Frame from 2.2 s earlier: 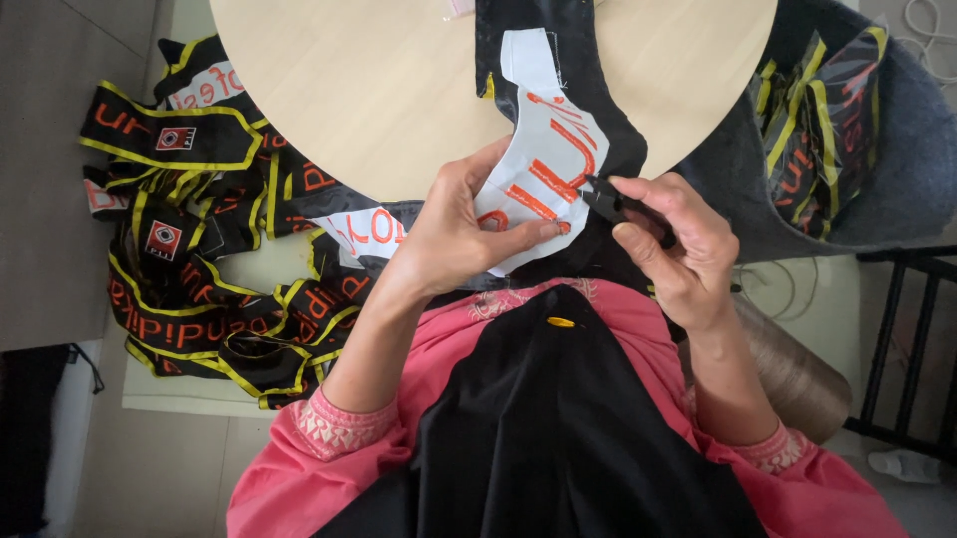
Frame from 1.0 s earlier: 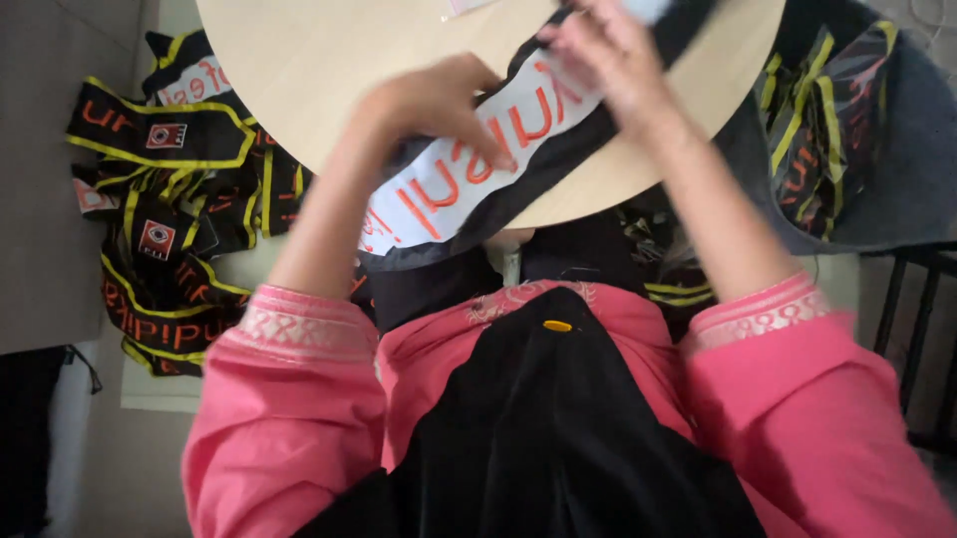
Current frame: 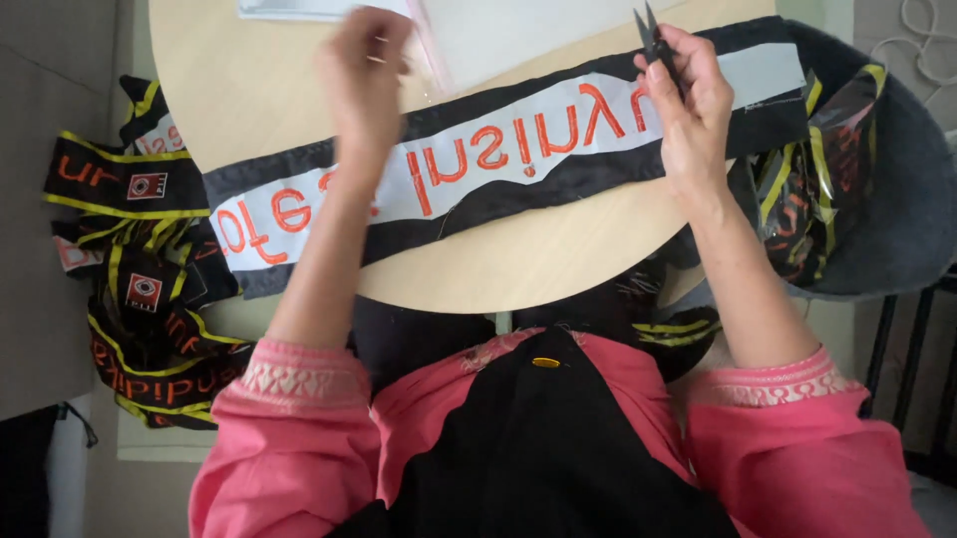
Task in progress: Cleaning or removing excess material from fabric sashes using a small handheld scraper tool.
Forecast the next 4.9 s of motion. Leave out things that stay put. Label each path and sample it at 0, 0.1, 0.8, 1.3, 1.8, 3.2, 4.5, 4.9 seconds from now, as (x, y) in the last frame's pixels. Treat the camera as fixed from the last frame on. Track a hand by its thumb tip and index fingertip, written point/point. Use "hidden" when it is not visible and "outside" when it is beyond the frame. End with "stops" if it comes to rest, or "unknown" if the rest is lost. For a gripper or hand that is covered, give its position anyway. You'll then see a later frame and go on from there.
small black thread snips: (655, 48) (652, 50) (649, 54) (642, 49) (643, 56) (629, 57) (523, 135) (485, 174)
left hand: (405, 34)/(408, 43) (349, 12)/(357, 29) (621, 420)/(630, 414) (520, 315)/(507, 237) (464, 220)/(465, 216) (443, 195)/(441, 205) (422, 210)/(413, 195) (419, 180)/(415, 197)
right hand: (651, 67)/(657, 33) (651, 68)/(655, 33) (646, 69)/(648, 38) (636, 68)/(641, 38) (637, 64)/(637, 33) (628, 69)/(631, 40) (531, 152)/(518, 120) (499, 189)/(482, 159)

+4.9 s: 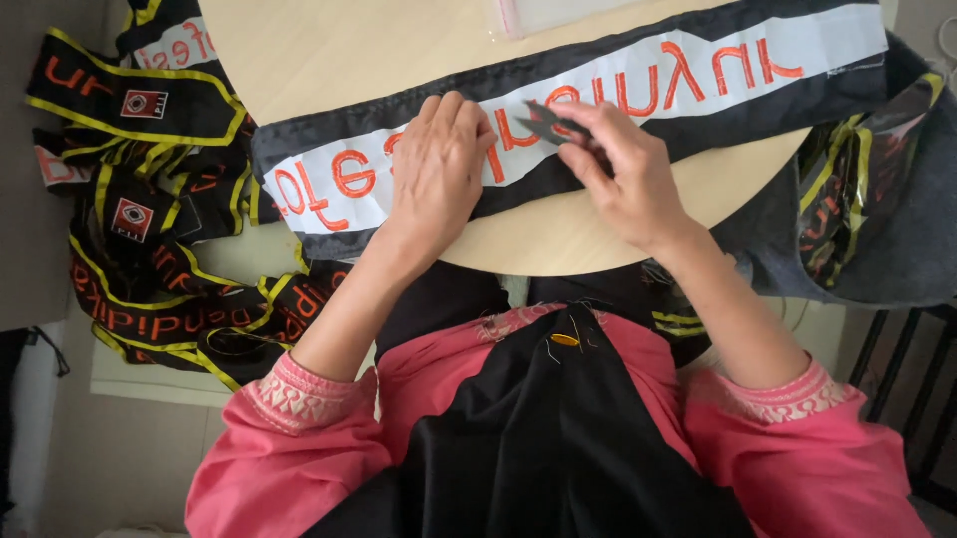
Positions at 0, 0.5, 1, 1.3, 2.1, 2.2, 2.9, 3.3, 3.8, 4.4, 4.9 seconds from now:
black sash with orange lettering on white backing: (523, 124) (522, 125) (522, 125) (523, 127) (530, 128) (530, 128) (530, 128) (543, 128) stops
small black thread snips: (556, 127) (529, 144) (523, 141) (528, 142) (591, 79) (604, 70) (717, 51) (688, 61) (640, 129) (642, 129) (648, 114)
left hand: (481, 125)/(474, 144) (486, 126)/(475, 141) (485, 128)/(474, 144) (483, 126)/(472, 142) (542, 263)/(510, 272) (502, 192)/(489, 172) (583, 183)/(607, 158) (580, 113)/(576, 124) (582, 115)/(581, 121) (579, 110)/(583, 122) (593, 160)/(602, 164)
right hand: (567, 146)/(558, 109) (540, 165)/(532, 125) (538, 159)/(528, 125) (540, 161)/(531, 128) (593, 103)/(583, 63) (609, 92)/(596, 55) (729, 54)/(720, 18) (694, 66)/(682, 32) (653, 138)/(623, 118) (648, 141)/(623, 115) (652, 127)/(631, 101)

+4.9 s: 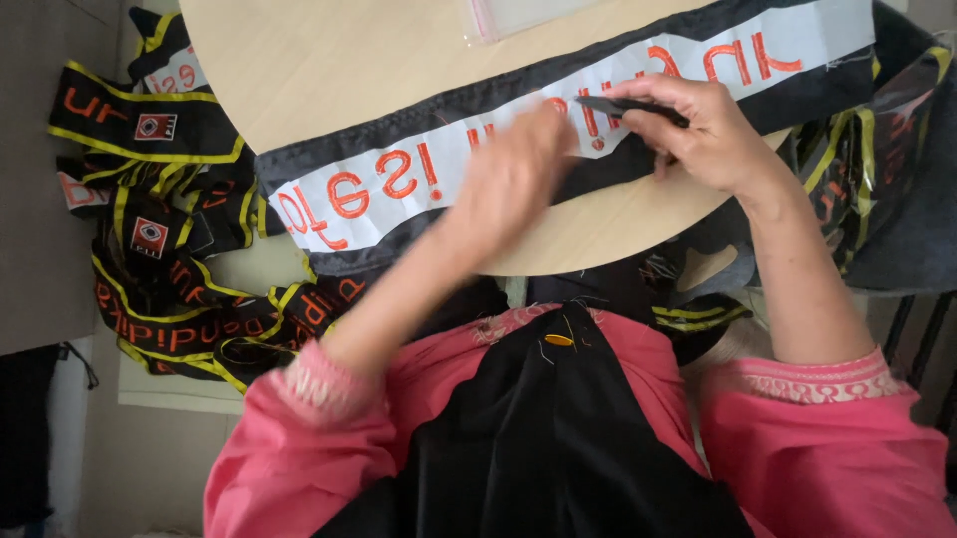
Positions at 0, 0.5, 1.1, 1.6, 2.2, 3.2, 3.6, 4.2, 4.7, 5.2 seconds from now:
black sash with orange lettering on white backing: (516, 130) (515, 134) (534, 145) (532, 149) (534, 149) (528, 162) (531, 159) (531, 160) (531, 162) (532, 153)
small black thread snips: (621, 108) (608, 79) (637, 61) (638, 64) (633, 67) (525, 192) (531, 196) (530, 190) (523, 188) (542, 187)
left hand: (565, 157)/(574, 161) (557, 237)/(572, 201) (468, 103)/(471, 116) (480, 116)/(479, 115) (503, 169)/(491, 178) (484, 210)/(491, 189) (482, 208)/(491, 191) (481, 209)/(493, 190) (480, 209)/(493, 193) (509, 168)/(486, 176)
right hand: (625, 121)/(603, 96) (606, 94)/(592, 57) (643, 81)/(634, 41) (643, 84)/(634, 45) (639, 85)/(632, 47) (534, 208)/(526, 180) (537, 213)/(530, 179) (533, 205)/(530, 174) (529, 202)/(520, 171) (552, 204)/(546, 174)

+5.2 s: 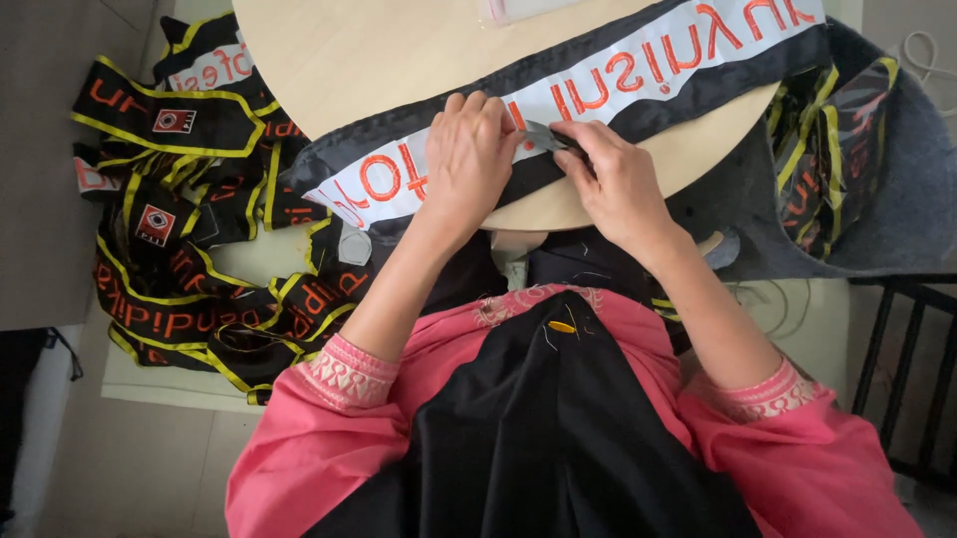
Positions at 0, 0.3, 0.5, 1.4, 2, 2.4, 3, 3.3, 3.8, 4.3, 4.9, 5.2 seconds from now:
black sash with orange lettering on white backing: (541, 115) (543, 116) (541, 117) (543, 115) (542, 118) (556, 103) (558, 107) (556, 107) (565, 103) (568, 94) stops
small black thread snips: (550, 140) (551, 143) (547, 146) (539, 142) (580, 100) (630, 78) (551, 131) (557, 128) (555, 136) (561, 134) (560, 134) (554, 125)
left hand: (519, 133)/(498, 136) (496, 120)/(493, 129) (510, 127)/(496, 131) (501, 118)/(492, 126) (529, 225)/(503, 239) (527, 191)/(508, 159) (498, 121)/(496, 130) (457, 124)/(470, 120) (495, 135)/(488, 142) (518, 132)/(511, 128) (506, 122)/(512, 127) (512, 119)/(513, 126)
right hand: (559, 156)/(555, 128) (557, 160)/(551, 131) (556, 160)/(550, 135) (542, 153)/(535, 131) (586, 114)/(582, 81) (626, 92)/(618, 59) (560, 149)/(556, 120) (571, 141)/(562, 113) (568, 147)/(561, 118) (571, 147)/(566, 120) (570, 146)/(564, 117) (563, 139)/(555, 106)

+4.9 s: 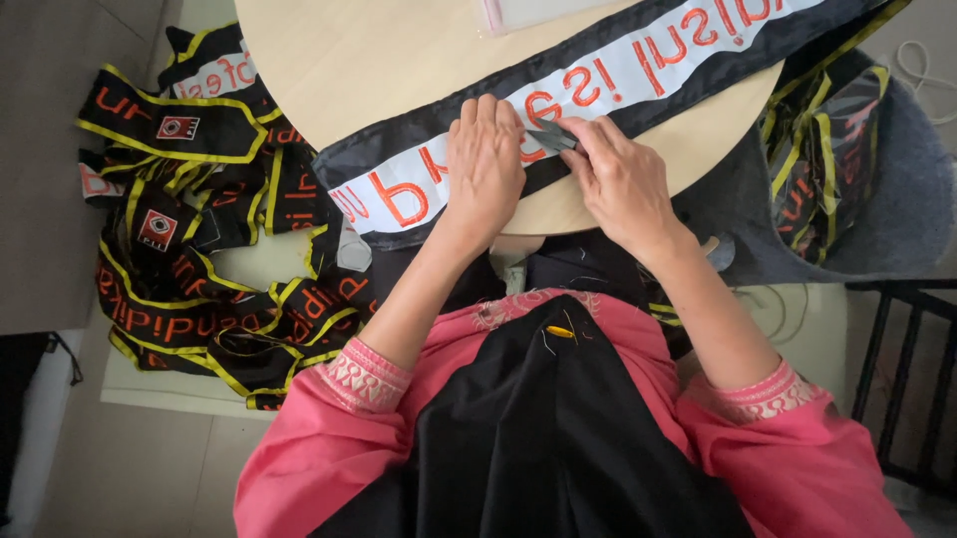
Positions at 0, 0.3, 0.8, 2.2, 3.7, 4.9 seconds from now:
small black thread snips: (556, 139) (550, 130) (545, 141) (540, 136) (608, 77) (571, 127)
left hand: (503, 127)/(509, 132) (509, 124)/(510, 131) (505, 121)/(503, 132) (490, 133)/(473, 137) (584, 281)/(592, 244) (521, 125)/(518, 126)
right hand: (566, 151)/(560, 122) (559, 144)/(551, 111) (559, 157)/(549, 131) (545, 153)/(537, 121) (599, 82)/(588, 60) (583, 143)/(572, 114)

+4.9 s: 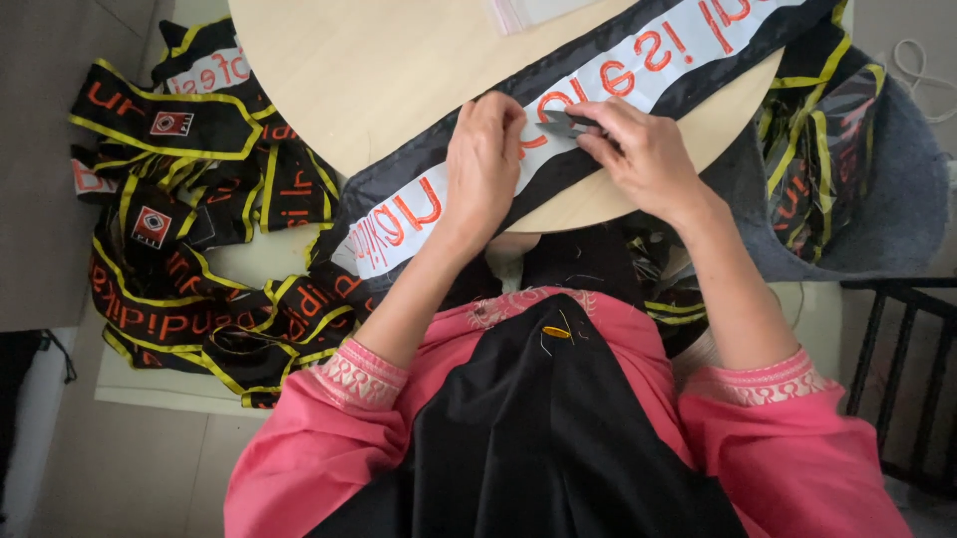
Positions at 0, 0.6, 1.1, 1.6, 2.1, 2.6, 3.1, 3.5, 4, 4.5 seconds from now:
small black thread snips: (568, 126) (563, 123) (552, 138) (563, 115) (583, 117) (581, 129) (579, 138) (555, 143) (566, 120) (564, 138)
left hand: (518, 123)/(515, 124) (524, 123)/(516, 136) (515, 118)/(509, 129) (542, 196)/(543, 208) (543, 144)/(540, 144) (536, 151)/(522, 148) (519, 123)/(515, 131) (522, 123)/(516, 132) (521, 207)/(523, 196) (514, 181)/(507, 184)
right hand: (580, 142)/(569, 113) (575, 140)/(561, 106) (567, 152)/(552, 126) (574, 123)/(558, 103) (590, 128)/(578, 103) (588, 144)/(572, 117) (586, 152)/(571, 123) (561, 150)/(549, 130) (578, 132)/(566, 107) (573, 153)/(559, 127)

